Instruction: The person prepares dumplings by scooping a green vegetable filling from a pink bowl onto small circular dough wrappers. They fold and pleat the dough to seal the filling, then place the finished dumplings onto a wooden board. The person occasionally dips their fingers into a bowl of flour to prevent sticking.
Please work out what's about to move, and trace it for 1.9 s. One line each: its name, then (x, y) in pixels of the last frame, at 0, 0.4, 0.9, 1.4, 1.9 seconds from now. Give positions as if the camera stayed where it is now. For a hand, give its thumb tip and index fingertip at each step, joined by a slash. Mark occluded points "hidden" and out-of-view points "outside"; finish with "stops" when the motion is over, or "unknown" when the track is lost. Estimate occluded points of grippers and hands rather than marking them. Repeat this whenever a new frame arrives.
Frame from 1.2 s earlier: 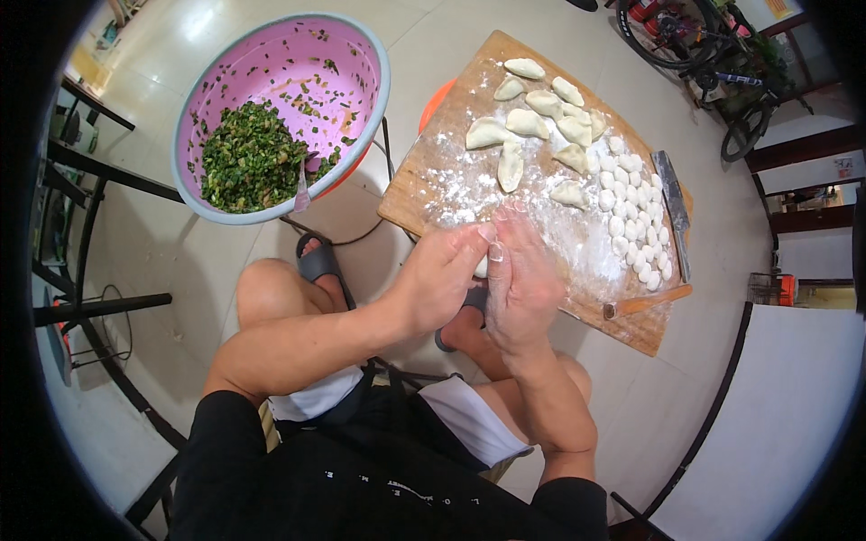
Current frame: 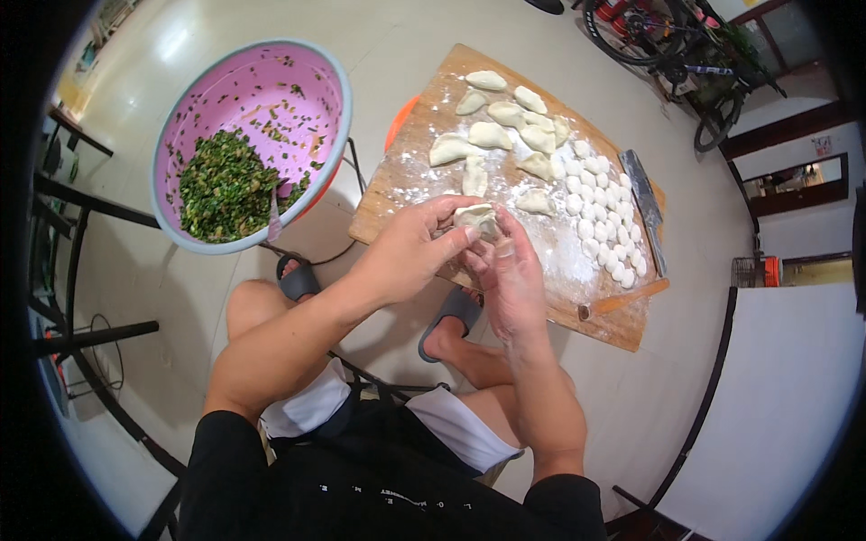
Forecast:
folded dumpling: (476, 220) (549, 237) (574, 233) stops
small white dough piece: hidden hidden (617, 245) (582, 232) (516, 237)
left hand: (471, 244)/(480, 205) (498, 233)/(503, 200) (450, 184)/(459, 173) (448, 207)/(436, 217) (451, 220)/(448, 229)
right hand: (504, 239)/(490, 209) (537, 239)/(536, 220) (628, 231)/(621, 226) (580, 228)/(579, 231) (519, 236)/(517, 231)

